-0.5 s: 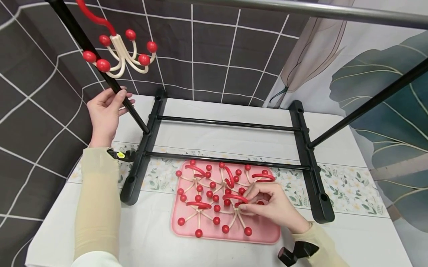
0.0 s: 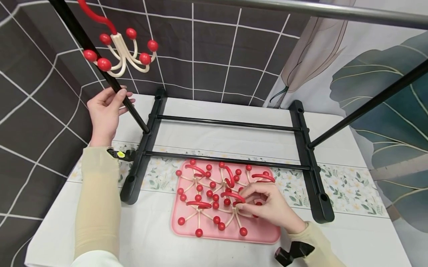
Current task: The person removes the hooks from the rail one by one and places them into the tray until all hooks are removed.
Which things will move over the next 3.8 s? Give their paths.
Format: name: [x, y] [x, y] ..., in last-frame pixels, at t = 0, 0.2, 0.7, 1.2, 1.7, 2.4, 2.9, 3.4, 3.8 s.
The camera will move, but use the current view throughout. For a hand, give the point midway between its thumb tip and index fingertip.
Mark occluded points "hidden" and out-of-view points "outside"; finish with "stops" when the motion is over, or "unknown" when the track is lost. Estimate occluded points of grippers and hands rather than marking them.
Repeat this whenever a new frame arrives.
right hand: [242, 205] [236, 202] [243, 206] [248, 211] [246, 212] [242, 215] [240, 217] [265, 162] [261, 115]

